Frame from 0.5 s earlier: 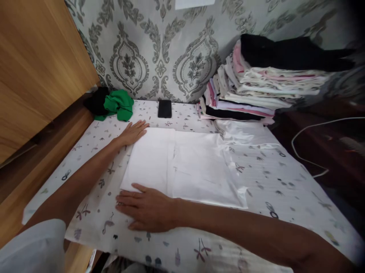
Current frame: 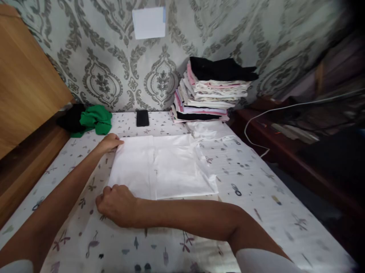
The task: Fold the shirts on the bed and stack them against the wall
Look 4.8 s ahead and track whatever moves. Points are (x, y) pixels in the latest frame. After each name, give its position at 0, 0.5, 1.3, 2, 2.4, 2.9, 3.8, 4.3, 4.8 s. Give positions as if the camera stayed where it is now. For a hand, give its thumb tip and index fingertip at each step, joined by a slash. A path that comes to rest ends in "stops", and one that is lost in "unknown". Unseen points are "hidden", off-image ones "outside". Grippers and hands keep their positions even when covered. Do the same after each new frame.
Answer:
white shirt: (161, 166) (176, 163) (187, 171) (186, 164) (189, 169) (174, 172) (241, 53) (227, 58) (216, 62)
left hand: (123, 143)/(119, 142) (145, 117)/(143, 115) (197, 133)/(196, 135) (173, 128)/(172, 121) (177, 173)/(170, 173) (155, 170)/(154, 166) (215, 45)/(210, 21) (187, 80)/(184, 74) (101, 124)/(97, 118)
right hand: (106, 202)/(104, 204) (150, 200)/(141, 197) (230, 188)/(225, 182) (180, 205)/(174, 181) (170, 146)/(164, 137) (172, 143)/(168, 136) (282, 23)/(279, 21) unknown

